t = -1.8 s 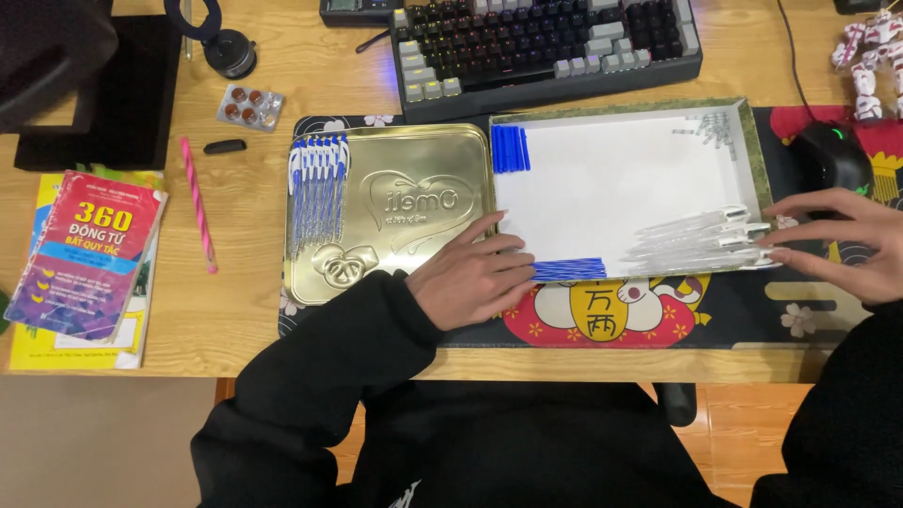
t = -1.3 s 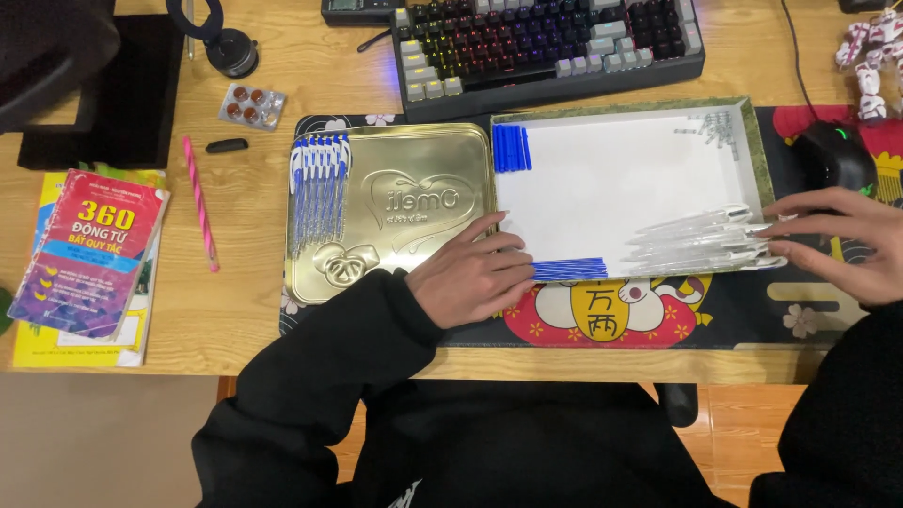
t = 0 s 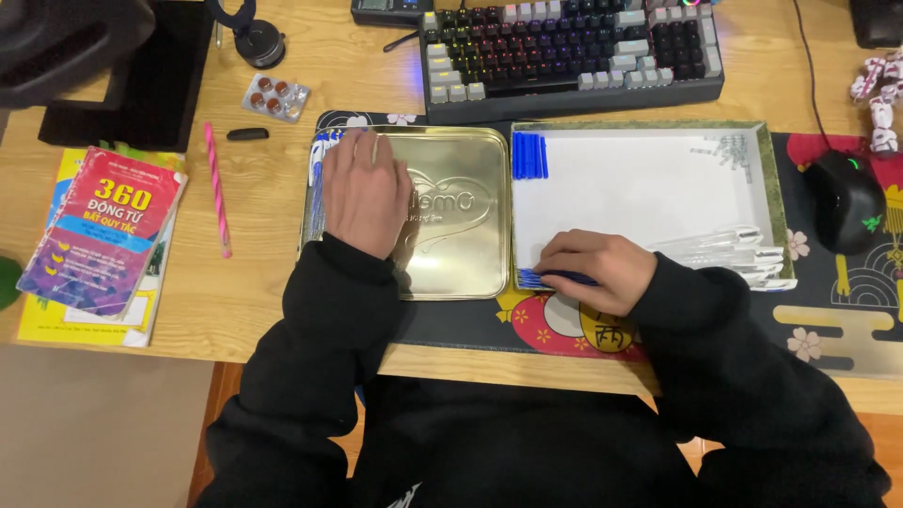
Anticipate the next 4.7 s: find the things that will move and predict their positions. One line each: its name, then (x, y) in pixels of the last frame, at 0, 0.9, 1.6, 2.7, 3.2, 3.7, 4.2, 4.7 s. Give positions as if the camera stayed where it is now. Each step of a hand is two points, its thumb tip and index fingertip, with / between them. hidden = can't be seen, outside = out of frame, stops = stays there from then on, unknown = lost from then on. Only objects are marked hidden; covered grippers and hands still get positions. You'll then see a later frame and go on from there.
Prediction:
clear ballpoint pen with white clip: hidden (434, 185) (466, 204) (519, 223) (531, 223) (532, 246) (535, 243) (518, 233)
blue pen plunger: hidden hidden (479, 185) (554, 201) (564, 197) (580, 216) (598, 238) hidden
left hand: (400, 163)/(388, 144) (444, 208)/(452, 181) (457, 218)/(466, 182) (514, 237)/(535, 210) (511, 244)/(540, 206) (519, 243)/(563, 226) (503, 248)/(551, 227) (499, 238)/(536, 212)
right hand: (545, 280)/(541, 274) (546, 280)/(541, 274) (539, 295)/(536, 275) (509, 285)/(519, 286) (522, 275)/(546, 299) (581, 226)/(600, 275) (611, 214)/(621, 274) (585, 174)/(602, 181)

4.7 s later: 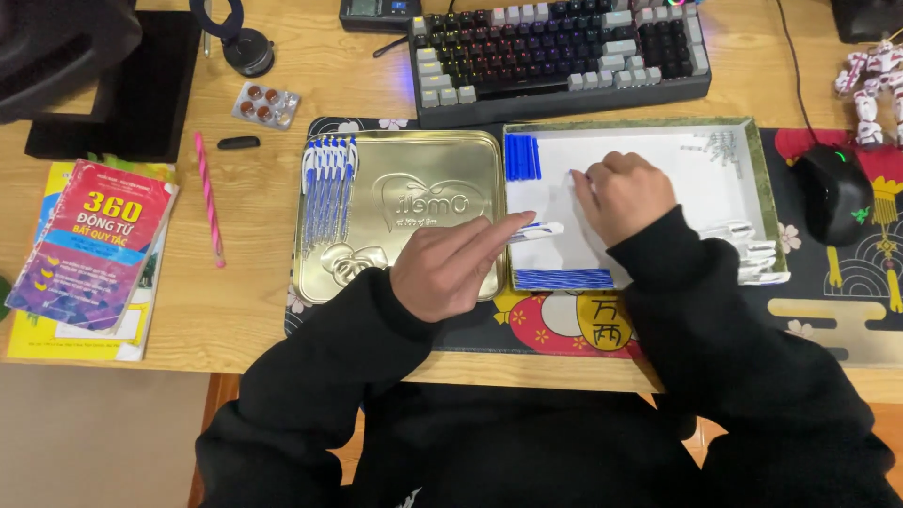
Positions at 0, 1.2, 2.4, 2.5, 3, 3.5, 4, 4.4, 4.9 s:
right hand: (578, 174)/(595, 180) (539, 181)/(536, 162) (531, 194)/(535, 154) (531, 201)/(534, 157) (533, 207)/(532, 160) (538, 189)/(541, 155) (535, 187)/(539, 168) stops

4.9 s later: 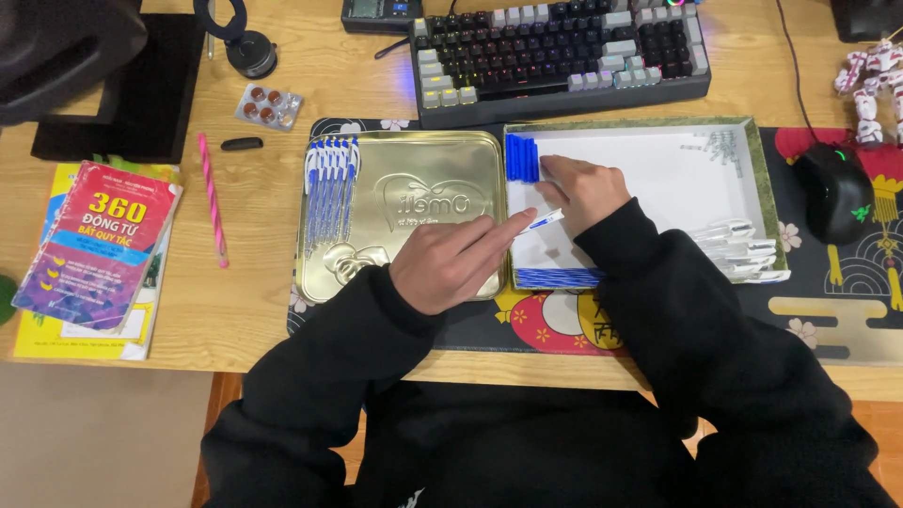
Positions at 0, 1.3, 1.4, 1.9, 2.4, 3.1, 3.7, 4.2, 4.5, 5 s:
clear ballpoint pen with white clip: (521, 230) (511, 229) (514, 227) (500, 234) (492, 228) (492, 230) (490, 231) (495, 237) stops
blue ink refill: hidden hidden hidden (557, 222) (582, 201) (552, 276) hidden hidden hidden hidden
left hand: (503, 237)/(537, 212) (494, 222)/(504, 216) (492, 225)/(512, 213) (484, 234)/(539, 222) (487, 238)/(530, 212) (487, 233)/(527, 202) (488, 228)/(526, 215) (494, 232)/(522, 232) (496, 235)/(517, 237) (509, 240)/(514, 239)
right hand: (538, 184)/(541, 165) (540, 229)/(537, 230) (539, 227)/(536, 227) (573, 212)/(566, 209) (605, 194)/(598, 187) (543, 271)/(540, 264) (540, 240)/(527, 216) (532, 237)/(523, 236) stops

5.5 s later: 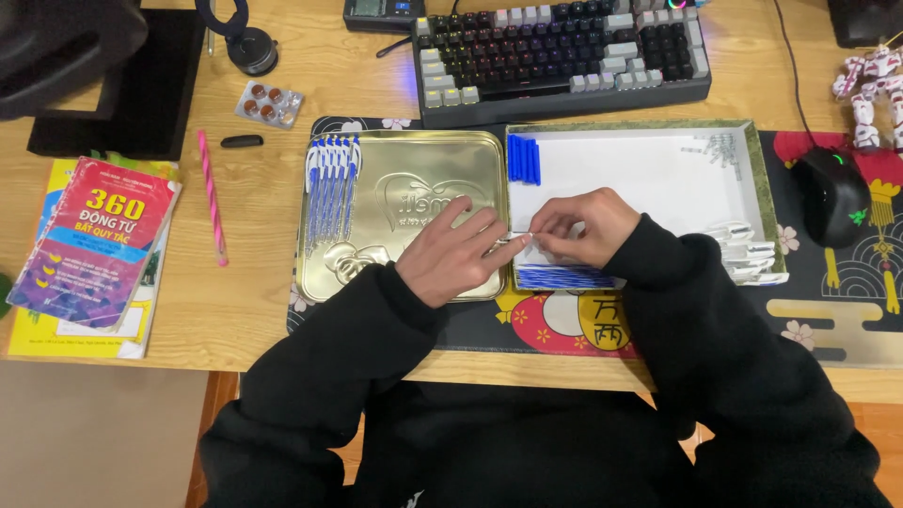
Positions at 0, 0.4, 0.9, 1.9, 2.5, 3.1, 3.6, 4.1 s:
clear ballpoint pen with white clip: (501, 237) (502, 237) (504, 237) hidden hidden (678, 209) (698, 236) (698, 236)
small metal pen spring: (528, 234) (616, 169) (731, 138) (724, 142) hidden hidden hidden hidden
left hand: (501, 233)/(518, 237) (498, 233)/(525, 235) (480, 233)/(528, 228) (481, 234)/(535, 228) (521, 263)/(558, 249) (502, 241)/(545, 220) stops
right hand: (540, 236)/(531, 231) (625, 177)/(626, 167) (737, 133)/(747, 132) (732, 125)/(734, 118) (549, 270)/(543, 264) (730, 215)/(714, 199) (764, 251)/(729, 240) (765, 260)/(734, 247)

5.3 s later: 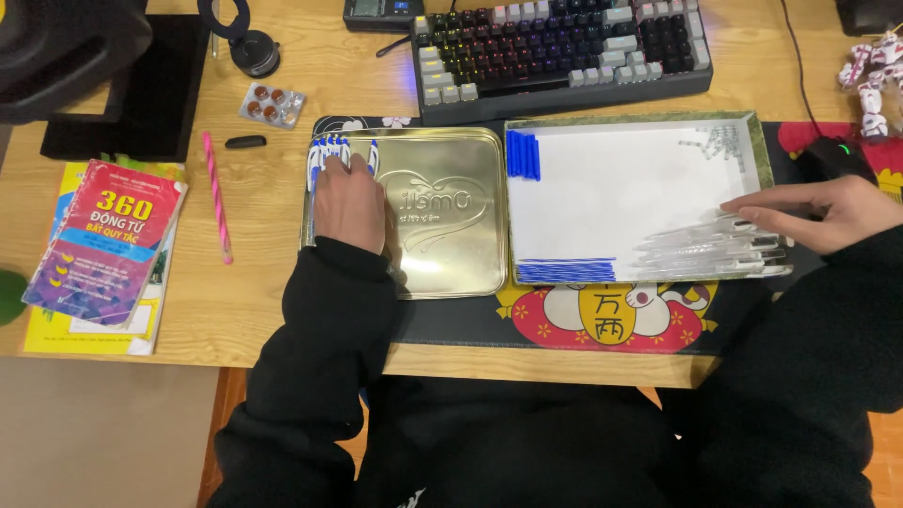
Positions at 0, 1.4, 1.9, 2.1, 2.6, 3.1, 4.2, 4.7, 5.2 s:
clear ballpoint pen with white clip: (371, 169) (508, 209) (509, 210) (511, 212) (517, 239) (522, 234) (511, 211) (513, 210) (519, 231)
blue pen plunger with ink refill: (374, 143) (548, 183) (541, 178) (544, 180) (560, 201) (577, 224) (547, 178) (539, 172) (570, 207)
left hand: (358, 185)/(358, 179) (500, 225)/(517, 192) (504, 229)/(516, 199) (506, 232)/(516, 198) (515, 242)/(535, 218) (515, 242)/(533, 217) (506, 224)/(514, 199) (506, 227)/(516, 204) (508, 246)/(523, 217)
right hand: (746, 221)/(726, 208) (507, 283)/(518, 293) (498, 281)/(512, 293) (511, 278)/(526, 303) (568, 203)/(573, 258) (580, 200)/(583, 256) (531, 261)/(534, 281) (516, 280)/(522, 300) (583, 206)/(579, 265)

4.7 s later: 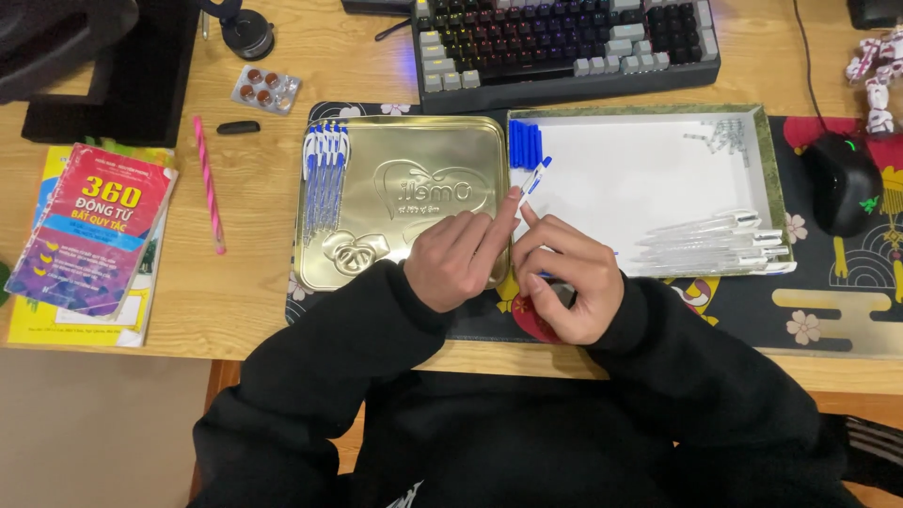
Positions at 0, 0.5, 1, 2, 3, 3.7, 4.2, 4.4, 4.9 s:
clear ballpoint pen with white clip: (521, 202) (527, 223) (532, 230) (516, 196) (523, 199) (531, 226) (522, 215) (524, 218) (517, 214)
blue pen plunger with ink refill: (546, 162) (577, 199) (584, 217) (549, 161) (557, 169) (581, 205) (629, 179) (626, 184) (662, 166)
left hand: (511, 218)/(522, 195) (513, 239)/(529, 209) (520, 239)/(537, 215) (502, 209)/(516, 190) (510, 214)/(522, 191) (517, 237)/(536, 213) (493, 224)/(503, 213) stops
right hand: (522, 274)/(526, 294) (590, 199)/(583, 259) (590, 192)/(604, 256) (531, 256)/(531, 272) (596, 210)/(591, 253) (595, 183)/(590, 240) (688, 145)/(665, 196) (680, 149)/(654, 200) (758, 122)/(717, 168)

